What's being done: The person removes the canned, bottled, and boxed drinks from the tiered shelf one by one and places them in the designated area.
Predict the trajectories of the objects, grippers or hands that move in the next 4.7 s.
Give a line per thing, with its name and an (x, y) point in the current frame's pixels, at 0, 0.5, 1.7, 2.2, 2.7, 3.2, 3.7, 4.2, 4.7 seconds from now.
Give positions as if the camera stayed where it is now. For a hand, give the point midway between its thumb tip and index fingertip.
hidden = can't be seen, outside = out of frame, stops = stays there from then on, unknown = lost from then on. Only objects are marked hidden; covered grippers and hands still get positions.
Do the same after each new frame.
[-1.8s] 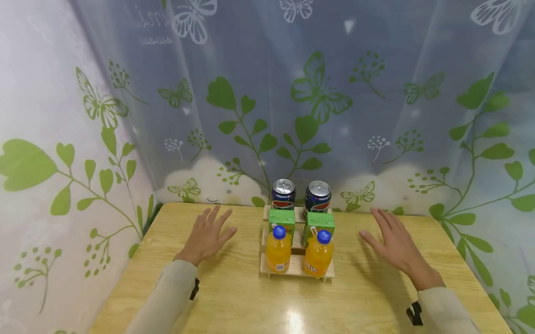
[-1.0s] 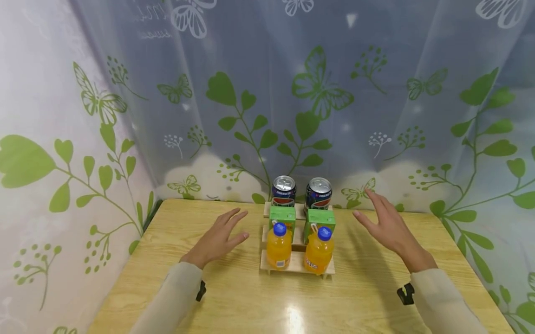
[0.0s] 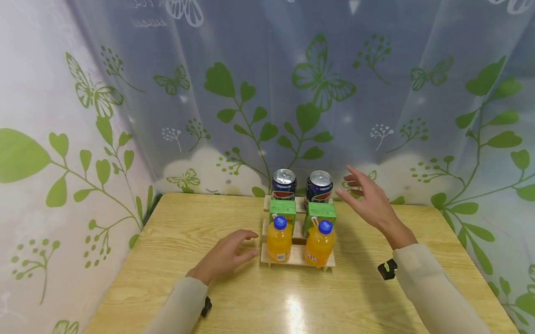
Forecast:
dark blue Pepsi can: (319, 186) (319, 186) (319, 186) (320, 186) (321, 184) (332, 182) (352, 185) (367, 196) (374, 210)
left hand: (259, 240) (264, 247) (267, 248) unknown
right hand: (338, 177) (327, 177) (314, 183) (314, 183) (315, 180) (327, 175) (347, 177) (362, 186) (369, 199)

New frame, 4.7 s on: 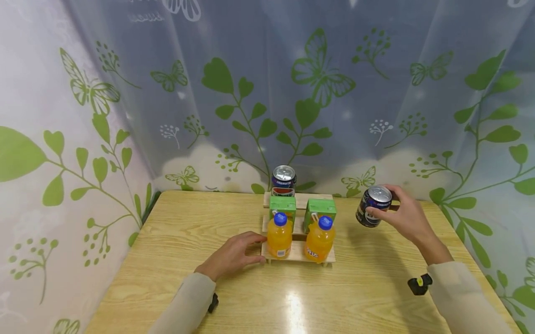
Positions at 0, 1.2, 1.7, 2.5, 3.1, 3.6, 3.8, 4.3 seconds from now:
dark blue Pepsi can: (374, 206) (374, 227) (371, 228) (368, 231) stops
right hand: (368, 195) (368, 216) (367, 218) (368, 208) (358, 191) (339, 181) (330, 178) (312, 173)

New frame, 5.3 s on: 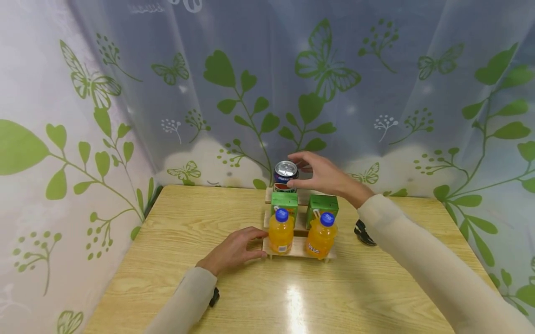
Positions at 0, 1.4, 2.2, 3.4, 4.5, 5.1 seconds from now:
dark blue Pepsi can: (285, 176) (285, 176) (303, 164) (370, 168) (411, 190) (415, 208)
right hand: (288, 171) (281, 175) (299, 158) (364, 158) (405, 179) (411, 197)

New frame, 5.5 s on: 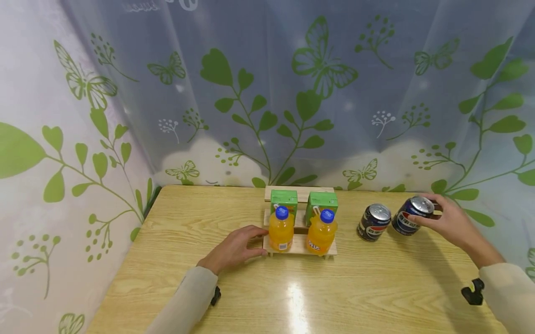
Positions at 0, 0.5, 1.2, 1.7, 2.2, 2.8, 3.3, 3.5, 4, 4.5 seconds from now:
right hand: (407, 204) (405, 213) (405, 208) (404, 194) (388, 186) (355, 186) (338, 191) (331, 195) (324, 198) (324, 198)

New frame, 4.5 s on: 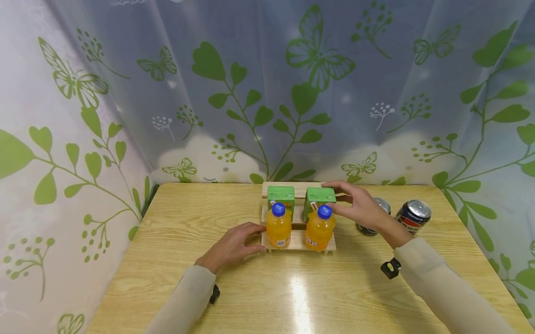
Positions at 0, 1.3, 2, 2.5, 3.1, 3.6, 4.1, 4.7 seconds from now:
green juice box: (320, 199) (339, 190) (364, 193) (372, 212) (374, 230) (371, 239) stops
right hand: (322, 194) (343, 181) (367, 185) (375, 201) (378, 220) (374, 228) stops

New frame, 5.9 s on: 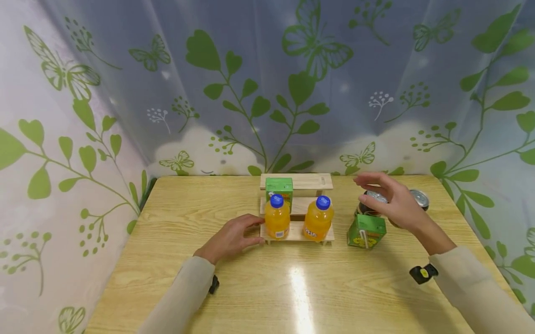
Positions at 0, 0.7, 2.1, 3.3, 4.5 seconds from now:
green juice box: (279, 189) (279, 189) (279, 189) (279, 189) (303, 169)
right hand: (354, 186) (328, 174) (284, 180) (279, 188) (306, 161)

